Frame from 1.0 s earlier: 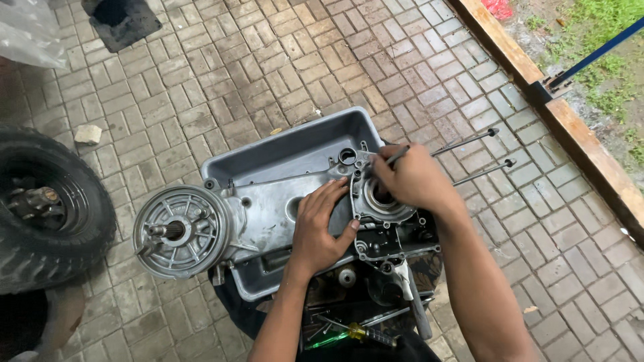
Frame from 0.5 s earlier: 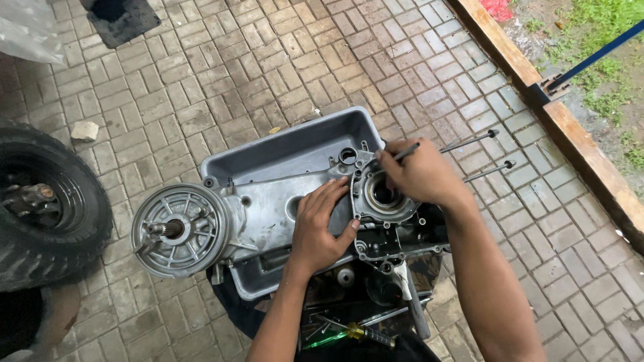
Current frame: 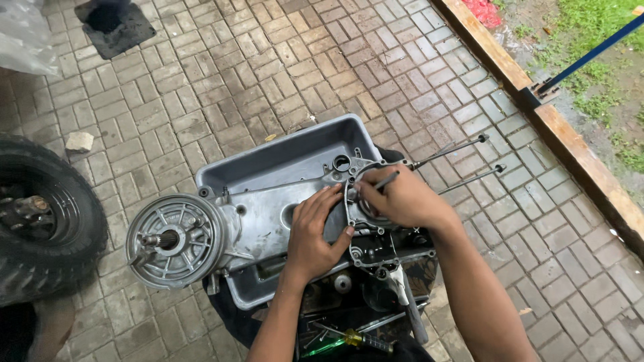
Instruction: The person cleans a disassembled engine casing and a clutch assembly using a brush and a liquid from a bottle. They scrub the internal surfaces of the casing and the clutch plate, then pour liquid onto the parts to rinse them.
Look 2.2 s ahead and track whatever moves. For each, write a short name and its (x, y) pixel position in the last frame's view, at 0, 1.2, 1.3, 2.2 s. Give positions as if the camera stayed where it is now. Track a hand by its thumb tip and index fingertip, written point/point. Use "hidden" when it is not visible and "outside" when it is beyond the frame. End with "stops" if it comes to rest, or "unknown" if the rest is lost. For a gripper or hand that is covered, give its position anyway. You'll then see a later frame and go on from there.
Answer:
thin dark-handled brush: (380, 184) (388, 201) (393, 197) (432, 180)
right hand: (360, 186)/(364, 199) (366, 196)/(372, 203) (372, 198)/(373, 202) (402, 176)/(406, 174)

